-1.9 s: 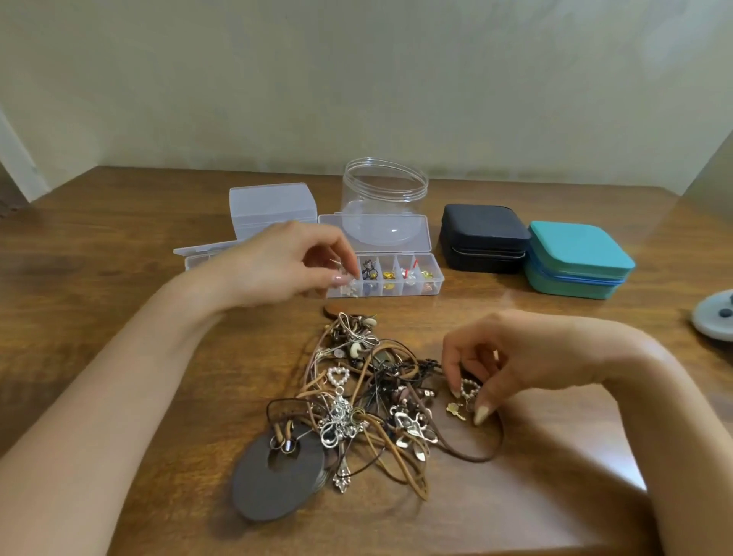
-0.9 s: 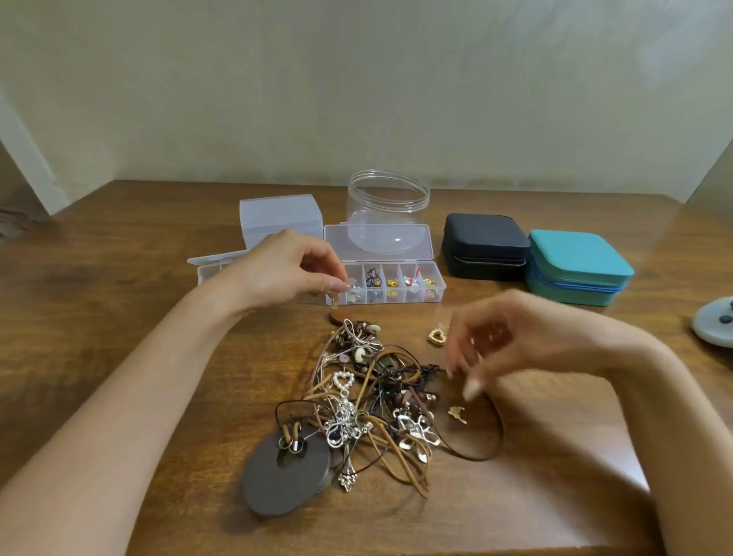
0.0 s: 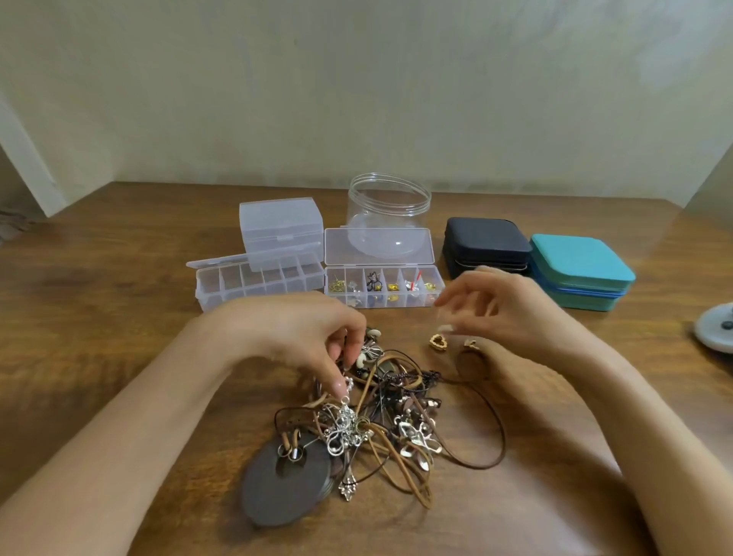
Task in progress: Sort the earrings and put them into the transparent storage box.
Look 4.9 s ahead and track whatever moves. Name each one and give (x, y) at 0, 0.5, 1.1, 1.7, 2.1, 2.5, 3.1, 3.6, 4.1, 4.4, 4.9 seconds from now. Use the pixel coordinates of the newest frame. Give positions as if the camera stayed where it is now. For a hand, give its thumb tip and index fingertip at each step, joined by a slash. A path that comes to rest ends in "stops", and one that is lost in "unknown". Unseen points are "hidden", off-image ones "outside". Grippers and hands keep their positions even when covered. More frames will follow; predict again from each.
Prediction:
gold pearl heart earring: (439, 342) hidden hidden (392, 332) (401, 324) (395, 321) (411, 292) (421, 291) (408, 295) (415, 293) (414, 303)
gold pearl heart earring: (346, 384) (340, 375) (337, 358) (350, 302) (348, 286) (364, 252) (370, 276) (364, 262) (368, 274) stops
left hand: (355, 399)/(355, 367) (348, 394)/(348, 360) (366, 348)/(359, 340) (362, 289)/(360, 282) (340, 290)/(358, 264) (355, 257)/(371, 235) (371, 285)/(375, 245) (364, 265)/(365, 239) (379, 288)/(371, 259) (368, 278)/(371, 269) (369, 275)/(374, 259)
right hand: (440, 329)/(435, 308) (422, 338)/(416, 329) (433, 310)/(419, 303) (357, 330)/(359, 322) (366, 314)/(368, 292) (360, 309)/(368, 311) (381, 272)/(382, 276) (395, 272)/(391, 275) (378, 272)/(382, 277) (385, 267)/(386, 272) (381, 285)/(380, 289)

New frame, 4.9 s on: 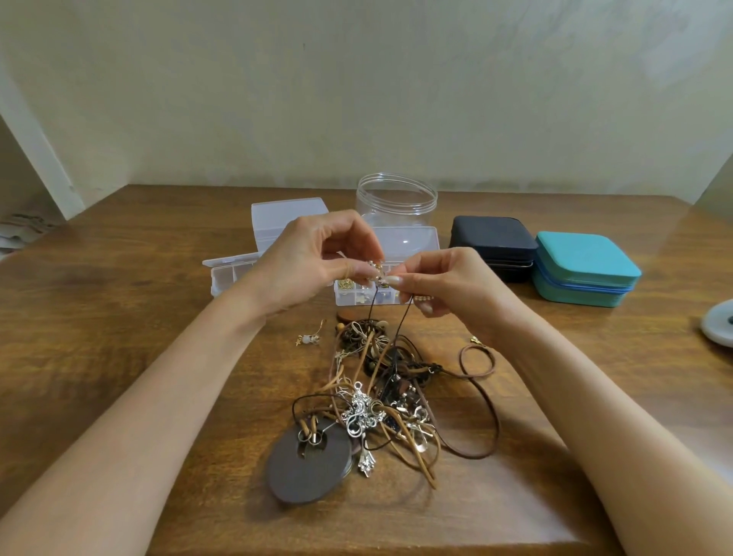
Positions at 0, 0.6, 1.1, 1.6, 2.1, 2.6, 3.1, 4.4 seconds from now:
gold pearl heart earring: (421, 298) (422, 288) (426, 294) (397, 292) (323, 261) (318, 277) (318, 281) hidden
gold pearl heart earring: (377, 273) (381, 277) (362, 258) (379, 250) (340, 260) (311, 268) (316, 280) hidden
small gold earring: (474, 340) (474, 340) (474, 340) (474, 340) (474, 340) (474, 340) (474, 340) (286, 336)
long clear compartment box with hinged lid: (237, 274) (237, 274) (249, 273) (259, 272) (268, 271) (258, 284) (255, 285) (260, 291)
left hand: (378, 272)/(383, 255) (378, 280)/(375, 253) (369, 263)/(365, 243) (374, 257)/(369, 236) (286, 291)/(287, 269) (287, 298)/(290, 301) (316, 305)/(301, 292) (289, 339)/(284, 330)
right hand: (389, 281)/(389, 285) (394, 264)/(385, 273) (393, 278)/(389, 272) (377, 262)/(382, 262) (325, 251)/(332, 253) (328, 261)/(312, 254) (396, 263)/(386, 255) (296, 341)/(298, 334)

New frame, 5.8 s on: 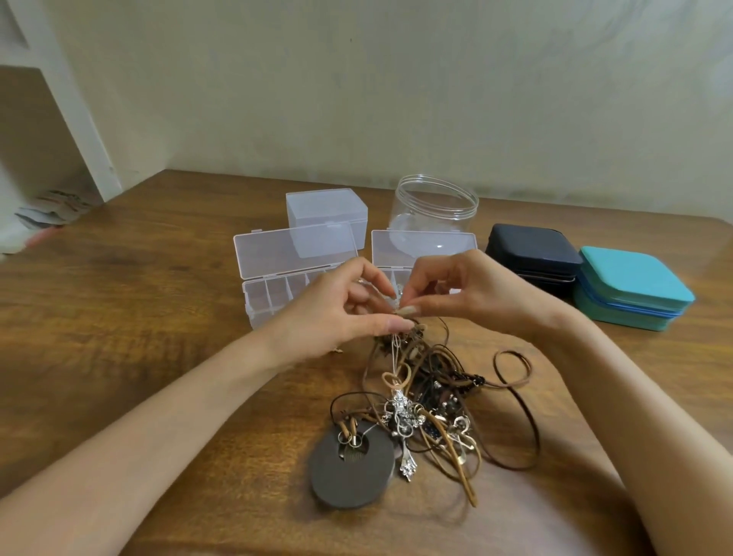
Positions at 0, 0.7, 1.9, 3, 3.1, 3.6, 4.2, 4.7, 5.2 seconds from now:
tangled bunch of cord necklaces: (415, 408) (414, 407) (415, 404) (420, 403) (420, 405) (419, 403) (436, 392) (440, 395) (448, 381)
small gold earring: (337, 350) (337, 350) (357, 281) hidden hidden hidden hidden hidden hidden
left hand: (410, 330)/(396, 296) (363, 288)/(354, 279) (365, 268)/(351, 258) (390, 371)/(400, 327) (383, 378)/(400, 327) (400, 315)/(401, 310) (384, 378)/(399, 368) (385, 369)/(375, 365) (437, 403)/(445, 321)
right hand: (400, 313)/(400, 310) (391, 300)/(389, 299) (409, 322)/(398, 314) (468, 308)/(473, 305) (479, 334)/(477, 334) (430, 386)/(397, 359) (454, 336)/(440, 323) (463, 395)/(452, 382) (417, 334)/(414, 318)

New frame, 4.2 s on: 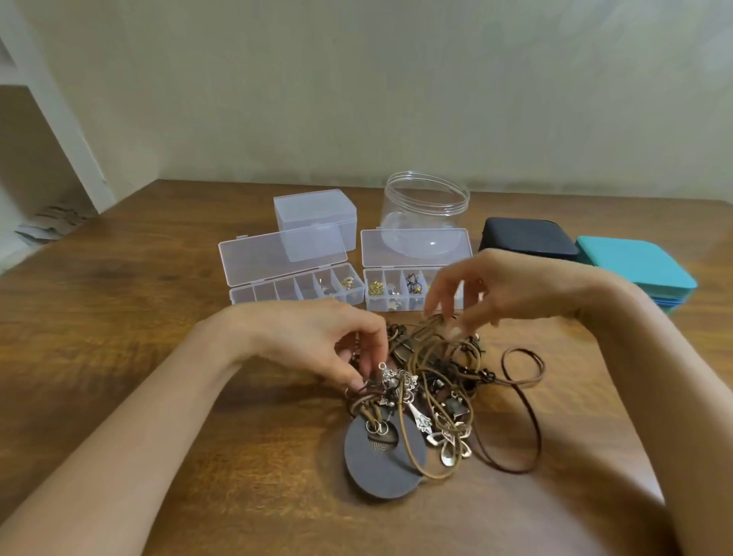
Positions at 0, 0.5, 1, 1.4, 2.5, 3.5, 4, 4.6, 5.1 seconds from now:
tangled bunch of cord necklaces: (424, 395) (422, 399) (428, 383) (418, 383) (440, 391) (417, 399) stops
small crystal stud earring: hidden hidden hidden hidden (472, 432) (470, 412) (323, 375) (332, 374) (332, 374)
left hand: (374, 382)/(388, 371) (371, 374)/(360, 370) (425, 407)/(434, 320) (400, 353)/(406, 338) (401, 388)/(413, 370) (330, 293)/(300, 300) (313, 342)/(303, 331) (359, 254)/(343, 262) (324, 236)/(307, 263)
right hand: (446, 335)/(430, 322) (455, 397)/(443, 384) (405, 336)/(401, 319) (422, 300)/(419, 283) (490, 378)/(475, 363) (465, 414)/(462, 406) (326, 377)/(323, 357) (449, 407)/(433, 392) (470, 408)/(463, 406)

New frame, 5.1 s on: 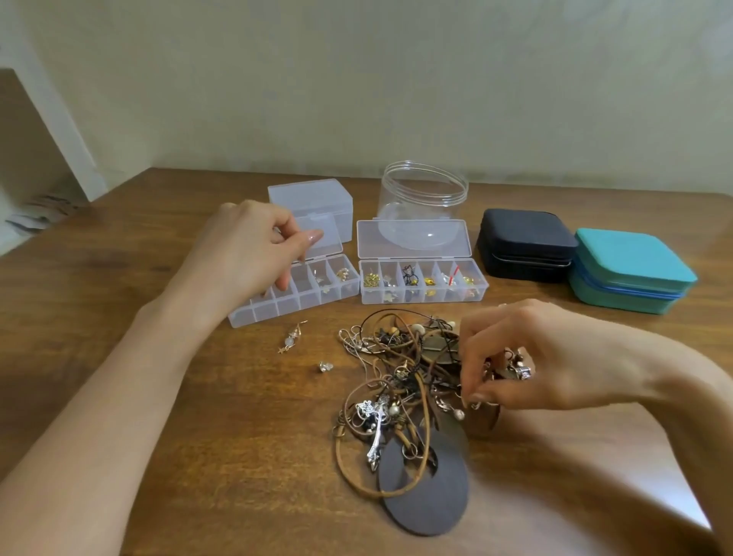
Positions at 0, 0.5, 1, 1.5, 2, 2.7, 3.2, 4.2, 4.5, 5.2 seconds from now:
tangled bunch of cord necklaces: (412, 392) (412, 392) (412, 392) (412, 392) (412, 389) (403, 389) (404, 389) (399, 393) (398, 391) (423, 395)
pearl earring: (459, 414) (482, 415) (497, 418) (497, 425) stops
left hand: (321, 226)/(303, 253) (329, 318)/(296, 316) (312, 331)/(300, 337) (399, 293)/(375, 295) (422, 283)/(407, 281) (347, 204)/(332, 215) (332, 196)/(321, 210) (404, 312)/(385, 331) (367, 269)/(357, 286) (371, 226)/(381, 248)
right hand: (468, 402)/(461, 400) (456, 409)/(445, 390) (477, 415)/(477, 413) (459, 430)/(451, 398) (437, 383)/(419, 377) (432, 406)/(424, 408) (444, 409)/(441, 406) (439, 427)/(424, 421) (440, 416)/(426, 421) (411, 307)/(402, 295)

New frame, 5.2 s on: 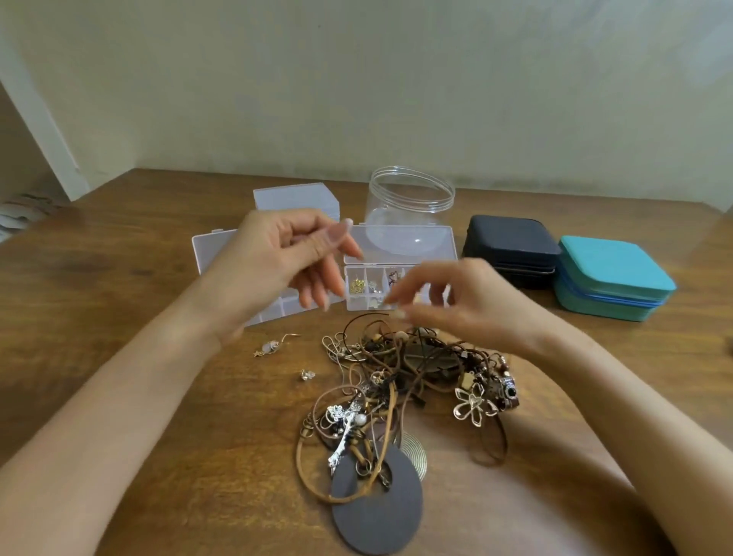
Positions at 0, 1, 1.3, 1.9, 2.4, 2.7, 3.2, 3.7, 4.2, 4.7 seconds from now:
tangled bunch of cord necklaces: (389, 395) (389, 395) (389, 395) (401, 417) (436, 373) (436, 381) (434, 382) (437, 377) (450, 398) (449, 401)
left hand: (349, 234)/(359, 256) (316, 340)/(294, 352) (320, 355)/(302, 354) (409, 432)/(399, 399) (373, 418)/(397, 362) (360, 323)/(362, 307) (380, 398)/(388, 359) (375, 429)/(389, 356) (385, 415)/(399, 348) (377, 382)/(377, 366)
right hand: (391, 314)/(383, 302) (489, 326)/(486, 322) (530, 383)/(494, 372) (421, 392)/(398, 371) (470, 323)/(459, 316) (465, 339)/(434, 311) (424, 416)/(383, 357) (462, 383)/(450, 353) (456, 355)/(444, 343) (469, 407)/(449, 387)

